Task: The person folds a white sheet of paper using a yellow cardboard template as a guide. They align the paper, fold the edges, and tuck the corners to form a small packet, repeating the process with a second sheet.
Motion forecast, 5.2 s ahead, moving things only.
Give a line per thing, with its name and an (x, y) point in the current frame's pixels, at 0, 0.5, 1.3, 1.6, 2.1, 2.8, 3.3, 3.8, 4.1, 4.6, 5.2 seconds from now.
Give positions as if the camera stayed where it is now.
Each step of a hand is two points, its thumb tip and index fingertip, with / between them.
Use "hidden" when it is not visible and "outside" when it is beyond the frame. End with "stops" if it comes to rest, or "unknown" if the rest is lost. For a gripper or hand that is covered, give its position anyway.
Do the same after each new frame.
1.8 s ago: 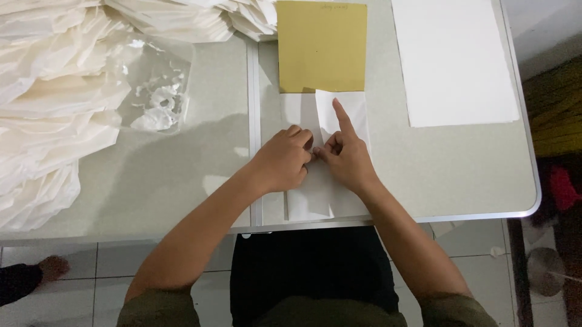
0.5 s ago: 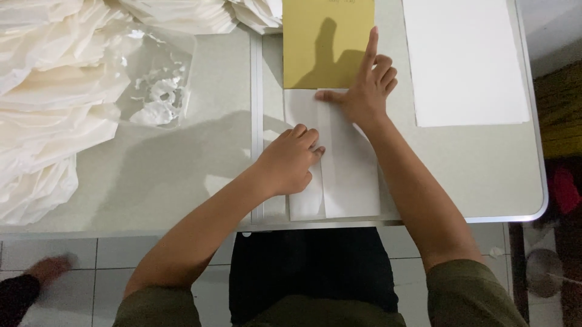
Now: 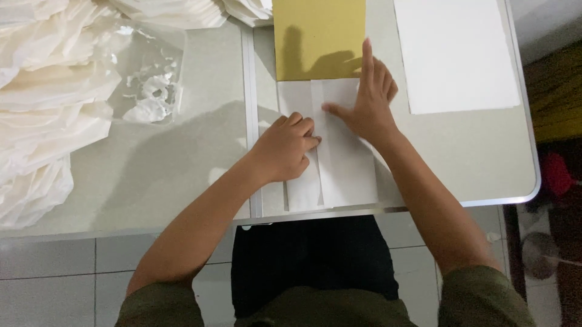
yellow cardboard template: (320, 36) (320, 36) (320, 36) (320, 36) (320, 36) (320, 36) (320, 36) (320, 36) (320, 36) (322, 32) (324, 75)
left hand: (305, 155)/(319, 140) (300, 151)/(314, 145) (306, 158)/(314, 144) (312, 159)/(319, 142) (309, 151)/(317, 143) (328, 202)/(316, 145) (332, 206)/(322, 145) (327, 267)/(328, 191) (319, 183)/(319, 156) (275, 86)/(277, 63) (272, 80)/(282, 78)
right hand: (321, 106)/(368, 43) (318, 165)/(345, 108) (323, 212)/(348, 140) (341, 125)/(355, 84) (339, 153)/(357, 112) (373, 170)/(401, 134) (329, 116)/(344, 81) (329, 117)/(340, 81) (329, 117)/(341, 81) (361, 85)/(393, 26) (370, 77)/(400, 28)

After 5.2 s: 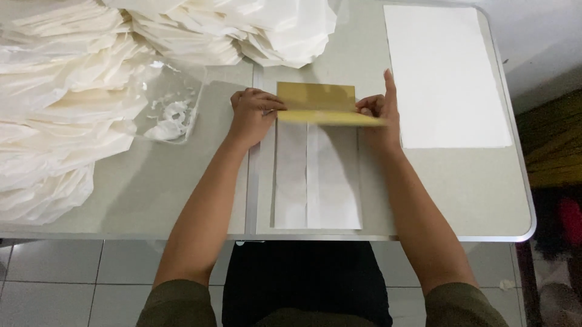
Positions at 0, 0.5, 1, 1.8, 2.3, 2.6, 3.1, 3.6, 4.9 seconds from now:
folded white paper sheet: (318, 171) (319, 197) (320, 198) (321, 174) (321, 157) (310, 130) (313, 137) (316, 136) (306, 173)
yellow cardboard template: (320, 109) (317, 133) (318, 133) (341, 92) (315, 65) (273, 49) (281, 58) (287, 59) (331, 112)
left hand: (275, 111)/(284, 109) (282, 123)/(287, 116) (295, 134)/(275, 96) (296, 116)/(299, 100) (280, 98)/(276, 85) (249, 85)/(243, 76) (258, 92)/(250, 79) (267, 93)/(256, 76) (300, 128)/(302, 110)
right hand: (364, 113)/(390, 73) (357, 120)/(372, 78) (349, 127)/(369, 80) (371, 111)/(435, 81) (362, 112)/(404, 78) (332, 143)/(381, 86) (337, 122)/(343, 100) (346, 119)/(351, 92) (328, 147)/(333, 103)

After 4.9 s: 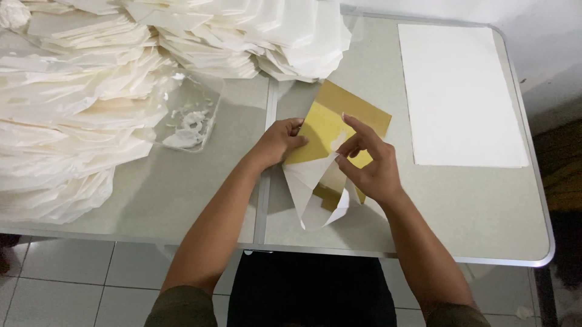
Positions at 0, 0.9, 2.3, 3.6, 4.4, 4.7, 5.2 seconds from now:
folded white paper sheet: (316, 184) (335, 169) (334, 163) (340, 158) (353, 163) stops
yellow cardboard template: (344, 125) (356, 110) (360, 106) (365, 107) (358, 111) stops
left hand: (312, 140)/(314, 122) (329, 144)/(342, 134) (320, 161)/(337, 124) (332, 152)/(342, 128) (343, 160)/(349, 136) (347, 163)/(354, 135) (346, 165)/(353, 136)
right hand: (340, 160)/(346, 117) (350, 140)/(359, 111) (355, 126)/(368, 108) (361, 152)/(365, 105) (365, 123)/(369, 101) (368, 117)/(369, 102) (367, 125)/(375, 103)

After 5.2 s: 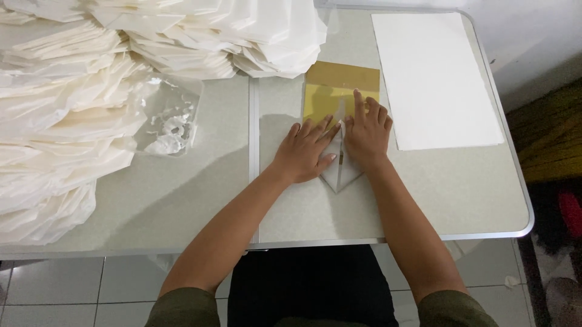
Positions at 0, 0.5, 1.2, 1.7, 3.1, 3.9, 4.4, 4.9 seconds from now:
folded white paper sheet: (339, 155) (338, 155) (338, 156) (338, 156) (339, 154) (331, 169) stops
yellow cardboard template: (341, 103) (342, 101) (341, 103) (342, 102) (341, 103) (325, 115) stops
left hand: (334, 156)/(338, 128) (332, 152)/(334, 131) (326, 154)/(331, 138) (331, 162)/(330, 131) (328, 158)/(323, 134) (323, 153)/(327, 132) stops
right hand: (350, 116)/(356, 93) (345, 117)/(354, 95) (344, 120)/(347, 86) (347, 118)/(349, 85) (348, 117)/(345, 90) (348, 142)/(351, 111) (336, 194)/(347, 155) (329, 208)/(343, 159)

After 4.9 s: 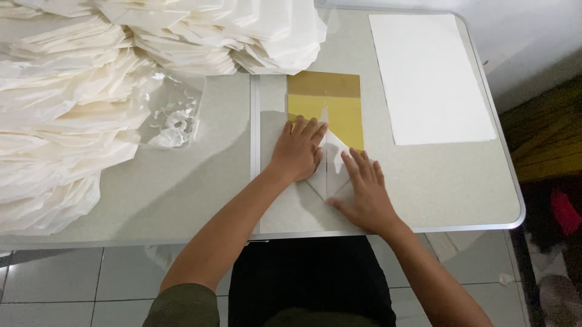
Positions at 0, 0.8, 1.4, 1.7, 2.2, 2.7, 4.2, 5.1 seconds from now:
folded white paper sheet: (326, 164) (327, 162) (326, 166) (325, 167) (337, 156) (336, 156) (320, 170) (320, 170)
left hand: (319, 150)/(325, 128) (316, 150)/(319, 122) (316, 139)/(313, 138) (320, 132)/(314, 135) (326, 132)/(318, 133) (325, 132)/(322, 132) (315, 128)/(312, 136) (314, 130)/(313, 135)
right hand: (327, 201)/(341, 153) (329, 128)/(337, 99) (335, 130)/(337, 104) (334, 122)/(335, 99) (171, 161)/(169, 132) (168, 168)/(172, 142) (329, 143)/(322, 136) (333, 147)/(326, 132)

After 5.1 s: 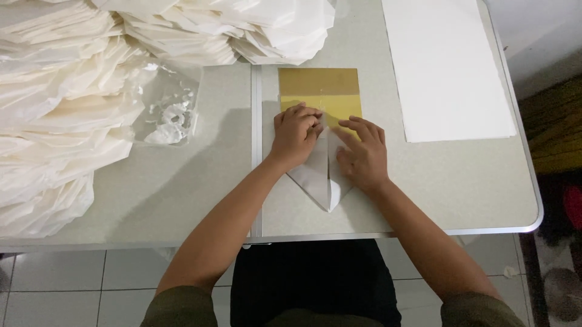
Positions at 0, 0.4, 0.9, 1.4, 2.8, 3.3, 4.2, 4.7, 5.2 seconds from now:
folded white paper sheet: (327, 169) (326, 170) (324, 173) (325, 162) (321, 181) (320, 181) stops
yellow cardboard template: (321, 111) (320, 111) (317, 111) (326, 100) (335, 110) stops
left hand: (321, 126)/(319, 132) (311, 160)/(307, 150) (305, 154)/(302, 152) (307, 139)/(306, 137) (321, 166)/(311, 156) (316, 169)/(313, 151) (314, 156)/(311, 153) stops
right hand: (342, 145)/(334, 129) (336, 148)/(343, 114) (340, 152)/(342, 120) (343, 139)/(336, 126) (336, 166)/(328, 134) (324, 170)/(333, 127) (324, 185)/(320, 174) stops

